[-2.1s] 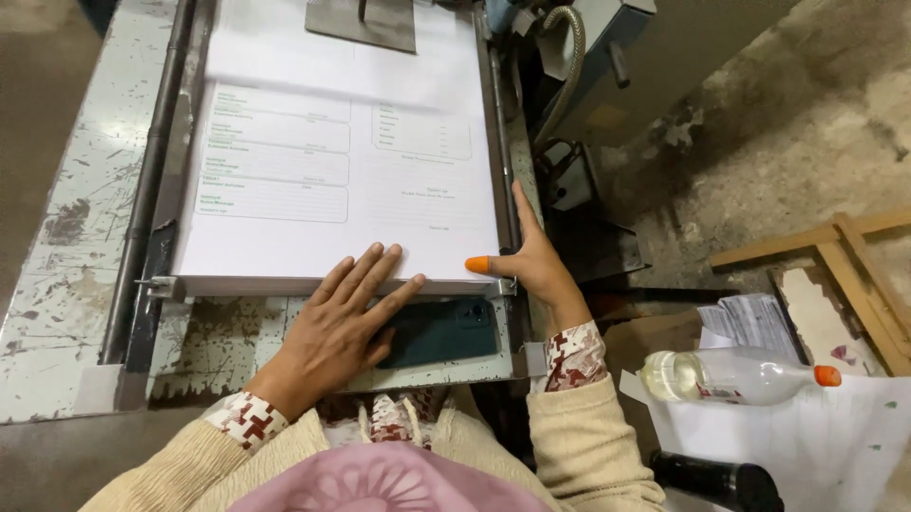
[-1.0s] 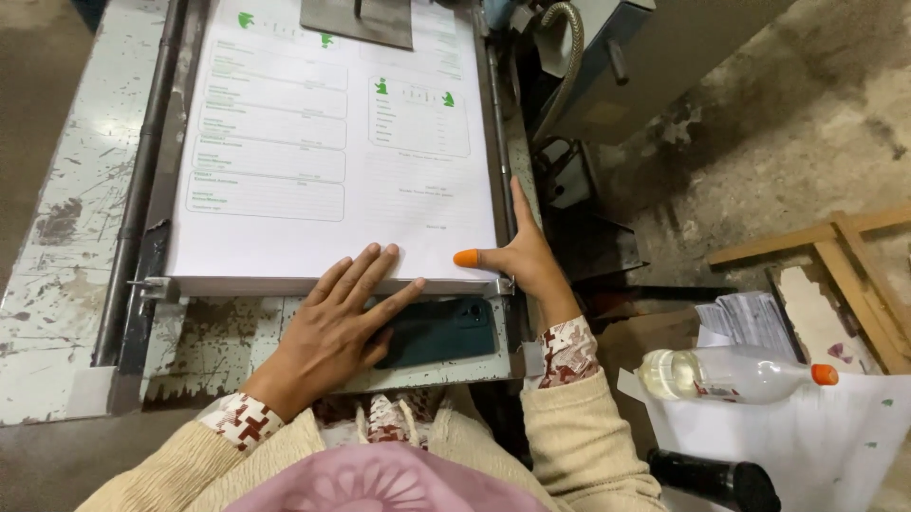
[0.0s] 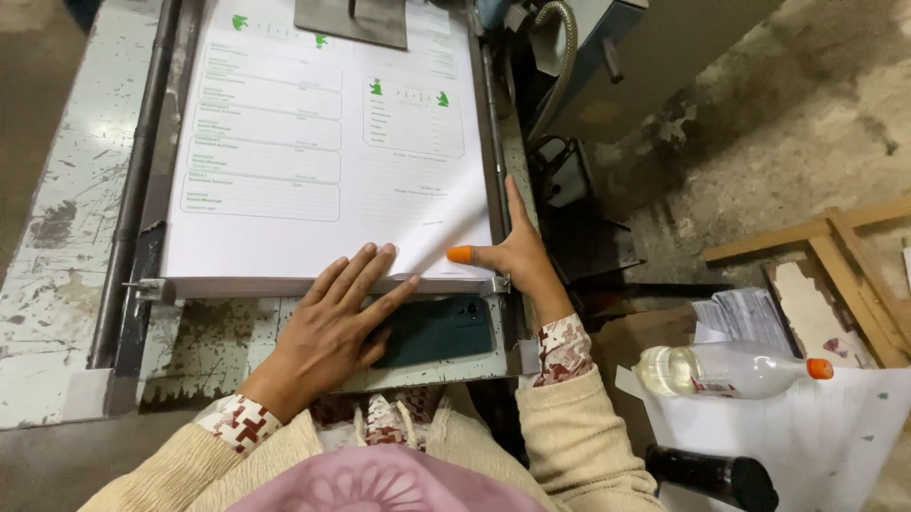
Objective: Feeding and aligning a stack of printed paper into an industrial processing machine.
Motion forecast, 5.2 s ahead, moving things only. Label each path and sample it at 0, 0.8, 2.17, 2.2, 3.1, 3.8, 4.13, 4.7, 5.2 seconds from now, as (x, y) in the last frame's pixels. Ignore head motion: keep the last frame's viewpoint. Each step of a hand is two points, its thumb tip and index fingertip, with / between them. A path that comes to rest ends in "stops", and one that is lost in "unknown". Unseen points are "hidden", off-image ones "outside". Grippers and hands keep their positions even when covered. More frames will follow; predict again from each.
right hand: (448, 259)/(512, 176) (448, 261)/(512, 177) (439, 267)/(499, 163) stops

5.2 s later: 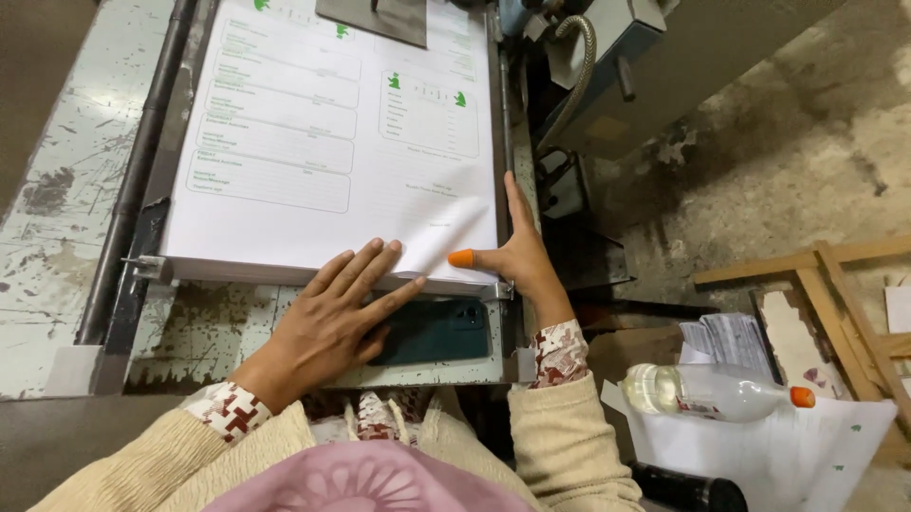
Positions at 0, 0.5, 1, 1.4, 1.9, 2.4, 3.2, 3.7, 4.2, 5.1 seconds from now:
right hand: (447, 266)/(510, 171) (451, 267)/(508, 174) (449, 267)/(506, 177) (447, 263)/(508, 176) (450, 266)/(506, 179) (449, 264)/(506, 177) (460, 263)/(511, 180) (472, 266)/(512, 186) (453, 261)/(510, 179) (462, 270)/(506, 187)

